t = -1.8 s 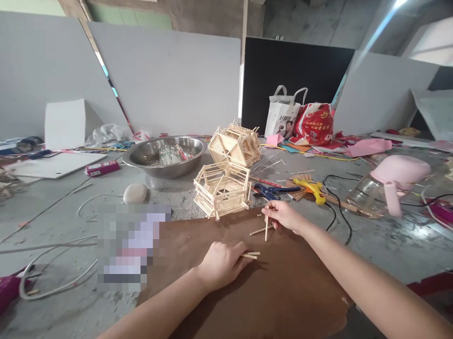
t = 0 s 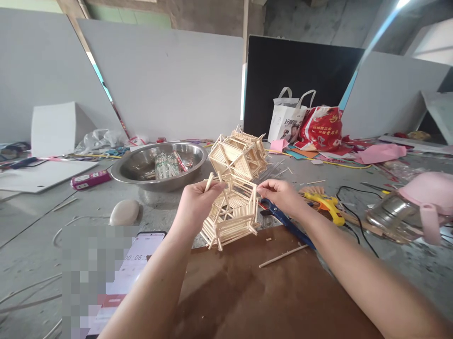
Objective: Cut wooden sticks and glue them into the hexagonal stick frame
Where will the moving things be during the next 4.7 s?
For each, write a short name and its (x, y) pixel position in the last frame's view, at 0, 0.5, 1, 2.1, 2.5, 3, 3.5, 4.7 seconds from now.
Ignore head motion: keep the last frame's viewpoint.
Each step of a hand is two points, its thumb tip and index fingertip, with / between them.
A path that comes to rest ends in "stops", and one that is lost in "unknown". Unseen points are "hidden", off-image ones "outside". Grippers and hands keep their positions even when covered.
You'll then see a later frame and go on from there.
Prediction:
long wooden stick: (283, 255) (283, 255) (268, 272) (281, 228) (277, 229) (277, 226) (269, 236) (277, 245)
short wooden stick pieces: (209, 183) (216, 186) (282, 243) (250, 243) (259, 247) (261, 252) (262, 255) (262, 262)
short wooden stick: (244, 185) (243, 192) (287, 240) hidden hidden hidden hidden hidden
left hand: (224, 184)/(224, 189) (234, 190)/(229, 199) (280, 250)/(279, 263) (261, 248)/(264, 253) (270, 254)/(272, 258) (273, 260)/(272, 267) (276, 264)/(280, 275) (281, 278)/(277, 248)
right hand: (258, 190)/(258, 193) (257, 200)/(256, 203) (288, 257)/(284, 257) (282, 220)/(287, 218) (274, 243)/(276, 242) (272, 251)/(271, 249) (267, 262)/(263, 261) (276, 265)/(272, 261)

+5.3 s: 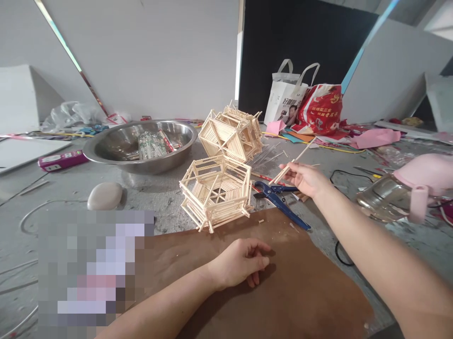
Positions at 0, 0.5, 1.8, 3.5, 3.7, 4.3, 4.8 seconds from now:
blue cutter: (277, 199) (277, 199) (277, 199) (309, 172) (306, 179) (290, 193) (271, 207)
long wooden stick: (294, 161) (298, 167) (268, 208) hidden (256, 204) (257, 198) (267, 222)
short wooden stick pieces: hidden hidden (262, 234) hidden (261, 242) (256, 241) (268, 249)
left hand: (270, 262)/(271, 254) (270, 262)/(272, 260) (264, 242)/(264, 249) unknown
right hand: (286, 165)/(289, 166) (283, 173)/(286, 175) (261, 238)/(259, 236) (317, 196)/(318, 199) (320, 213)/(318, 214) (297, 230)/(286, 213) (278, 237)/(269, 220)

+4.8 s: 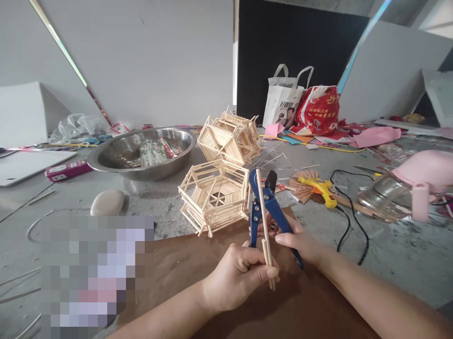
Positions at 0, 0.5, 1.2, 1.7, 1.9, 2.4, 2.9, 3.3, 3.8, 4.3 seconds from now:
blue cutter: (268, 209) (288, 204) (263, 223) (263, 225) (263, 225) (264, 223) (264, 224) (263, 221) (266, 215) (272, 198)
long wooden stick: (265, 224) (265, 206) (270, 201) (276, 206) (276, 207) (275, 202) (271, 200) (265, 198) hidden hidden
short wooden stick pieces: (266, 252) (253, 235) (242, 221) (243, 223) (243, 224) (245, 228) (247, 230) (248, 227) (253, 226) (268, 247)
left hand: (278, 271)/(279, 288) (253, 246)/(251, 263) (232, 234)/(235, 236) (230, 236)/(235, 238) (230, 237)/(234, 240) (232, 240)/(238, 244) (241, 248)/(239, 248) (241, 239)/(240, 250) (245, 237)/(244, 251) (258, 255)/(253, 264)
right hand: (276, 240)/(267, 223) (281, 230)/(273, 212) (278, 235)/(265, 208) (279, 236)/(266, 217) (278, 236)/(266, 216) (278, 228)/(267, 212) (275, 232)/(266, 218) (273, 231)/(267, 223) (271, 223)/(273, 227) (275, 208)/(281, 192)

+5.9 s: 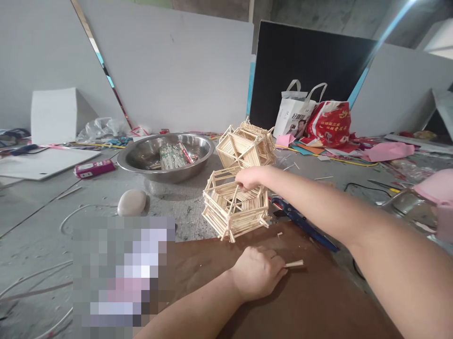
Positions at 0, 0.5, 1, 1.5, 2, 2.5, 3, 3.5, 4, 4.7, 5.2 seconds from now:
open hexagonal stick frame: (235, 205) (235, 205) (235, 205) (235, 205) (237, 202) (236, 203) (236, 202) (247, 220) (250, 222) (252, 243) (255, 261)
long wooden stick: (234, 198) (292, 183) (280, 239) (285, 244) (275, 234) (280, 236) (278, 222) (296, 274) (296, 281) (298, 308) (305, 314)
short wooden stick pieces: (294, 265) (283, 244) (276, 242) (270, 235) (273, 255) (241, 254) (236, 260) (234, 291) outside (239, 324) (274, 326)
left hand: (284, 272)/(277, 272) (281, 257)/(280, 263) (285, 253)/(284, 256) (270, 240)/(270, 250) (270, 259)/(261, 256) (239, 259)/(237, 241) (230, 263)/(231, 242) (235, 268)/(222, 281) (222, 336)/(226, 296) (234, 315)/(230, 283) outside
right hand: (242, 193)/(241, 191) (308, 189)/(309, 191) (282, 236)/(277, 236) (283, 224)/(285, 229) (272, 217)/(270, 219) (276, 215)/(275, 215) (275, 203)/(269, 200) (290, 244)/(289, 245) (289, 250)/(292, 254) (289, 270)/(290, 274) (307, 297)/(308, 305)

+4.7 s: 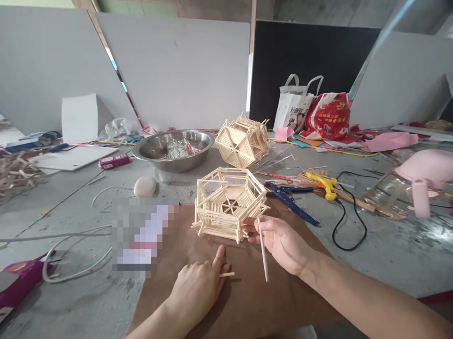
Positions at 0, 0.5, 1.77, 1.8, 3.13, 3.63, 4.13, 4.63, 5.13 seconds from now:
yellow glue gun: (323, 184) (323, 184) (321, 184) (321, 184) (294, 196) (295, 196) (292, 200) (289, 205) (289, 205)
long wooden stick: (263, 250) (268, 254) (164, 217) (157, 215) (235, 189) (233, 180) (229, 176) (232, 182) (235, 184)
short wooden stick pieces: (226, 275) (247, 265) (132, 226) (114, 222) (220, 171) (206, 169) (208, 168) (211, 169) (213, 169)
left hand: (222, 267)/(222, 248) (252, 271)/(255, 279) (172, 218)/(185, 215) (161, 212)/(176, 209) (236, 175)/(240, 180) (227, 176)/(239, 178) (233, 176)/(232, 166) (232, 172)/(228, 180) (234, 173)/(229, 180)
right hand: (260, 226)/(260, 228) (271, 243)/(271, 248) (318, 186)/(324, 184) (318, 185)/(325, 184) (293, 202)/(285, 202) (293, 201)/(285, 202) (289, 208)/(281, 207) (282, 215)/(280, 217) (279, 215)/(279, 220)

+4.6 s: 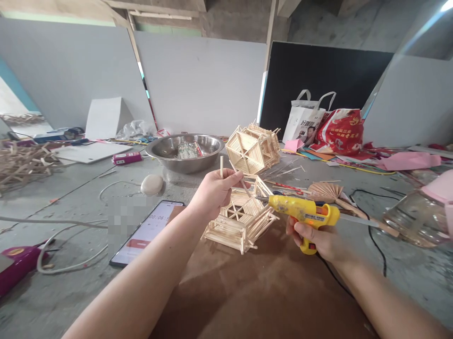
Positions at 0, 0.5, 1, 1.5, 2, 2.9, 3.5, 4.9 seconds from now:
yellow glue gun: (304, 213) (303, 213) (300, 226) (298, 226) (299, 226) (297, 224) (301, 221) (293, 224)
long wooden stick: (242, 183) (245, 185) (241, 199) (239, 203) (241, 204) (241, 204) (242, 207) (243, 210)
short wooden stick pieces: (222, 168) (224, 168) (228, 169) (235, 176) (235, 174) (233, 175) (234, 176) (240, 178)
left hand: (243, 172)/(238, 180) (245, 173)/(239, 180) (245, 183)/(239, 190) (242, 189)/(237, 198) (241, 185)/(243, 194) (242, 187)/(240, 182) (241, 188)/(242, 195) (239, 191)/(242, 191)
right hand: (295, 224)/(292, 227) (291, 224)/(291, 230) (293, 244)/(295, 248) (290, 244)/(279, 233) (291, 245)/(297, 250) (289, 241)/(291, 239) (293, 238)/(294, 238) (288, 239)/(288, 242)

